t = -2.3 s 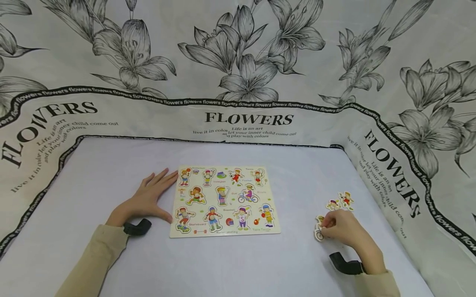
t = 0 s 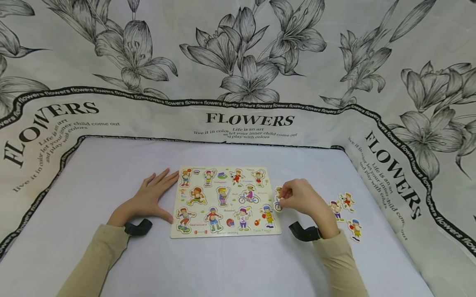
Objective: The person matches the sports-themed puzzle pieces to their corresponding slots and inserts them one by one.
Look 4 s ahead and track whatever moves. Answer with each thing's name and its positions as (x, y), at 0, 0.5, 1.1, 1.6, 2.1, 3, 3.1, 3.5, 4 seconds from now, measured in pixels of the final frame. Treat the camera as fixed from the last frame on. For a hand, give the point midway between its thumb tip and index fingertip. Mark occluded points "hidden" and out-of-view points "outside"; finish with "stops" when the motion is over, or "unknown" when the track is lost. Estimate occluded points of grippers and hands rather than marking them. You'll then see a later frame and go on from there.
cyclist puzzle piece: (280, 200) (271, 193) (260, 190) (255, 188) (256, 184) (249, 194) stops
right hand: (289, 201) (279, 195) (269, 192) (264, 189) (266, 185) (258, 192) (258, 193) (255, 196) (254, 194)

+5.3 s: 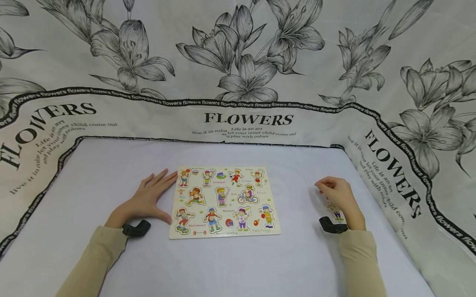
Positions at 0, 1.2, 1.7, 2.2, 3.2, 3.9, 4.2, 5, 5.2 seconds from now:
purple-capped baseball player puzzle piece: (335, 212) (331, 209) (314, 203) (297, 197) (268, 194) (255, 204) (248, 206) (244, 216) (243, 217)
right hand: (322, 184) (338, 209) (322, 202) (303, 196) (275, 195) (265, 203) (259, 209) (253, 219) (252, 218)

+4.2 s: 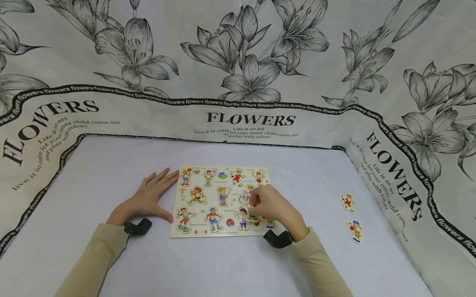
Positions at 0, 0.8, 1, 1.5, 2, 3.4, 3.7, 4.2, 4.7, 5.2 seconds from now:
purple-capped baseball player puzzle piece: (249, 206) (245, 216) stops
right hand: (260, 209) (254, 219) (253, 218) (252, 218) (251, 219) (299, 210) (318, 211) (349, 218) (358, 227) (361, 228)

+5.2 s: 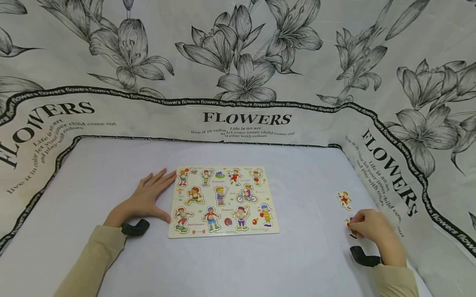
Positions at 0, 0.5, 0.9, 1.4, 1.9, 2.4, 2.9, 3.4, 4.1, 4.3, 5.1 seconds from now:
blue-capped table tennis player puzzle piece: (352, 228) (351, 227) (348, 226) (336, 221) (323, 216) (310, 210) (297, 205) (283, 205) (270, 211) (269, 214) (266, 216)
right hand: (357, 225) (357, 225) (353, 223) (343, 219) (330, 214) (316, 208) (303, 203) (289, 203) (276, 210) (275, 211) (272, 213)

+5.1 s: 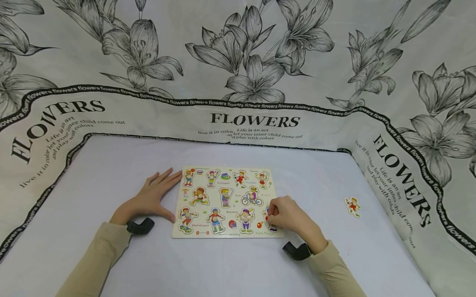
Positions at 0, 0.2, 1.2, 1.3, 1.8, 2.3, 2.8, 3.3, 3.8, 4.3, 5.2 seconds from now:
red-shirted soccer player puzzle piece: (353, 207) (353, 207) (353, 207) (353, 207) (353, 207) (353, 207) (353, 207) (350, 207) (347, 205) (339, 197) (315, 186)
right hand: (278, 217) (278, 217) (279, 205) (282, 202) (308, 190) (345, 189) (365, 197) (360, 201) (357, 199) (349, 191) (325, 182)

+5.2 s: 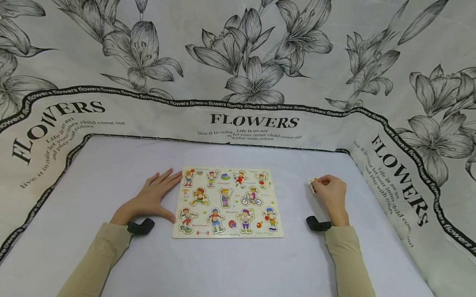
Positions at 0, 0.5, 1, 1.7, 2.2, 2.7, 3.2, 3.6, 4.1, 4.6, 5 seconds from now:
red-shirted soccer player puzzle piece: (314, 186) (302, 181) (288, 175) (265, 168) (252, 167) (243, 172) (240, 177) stops
right hand: (324, 182) (311, 177) (296, 171) (274, 164) (260, 162) (250, 168) (246, 174) stops

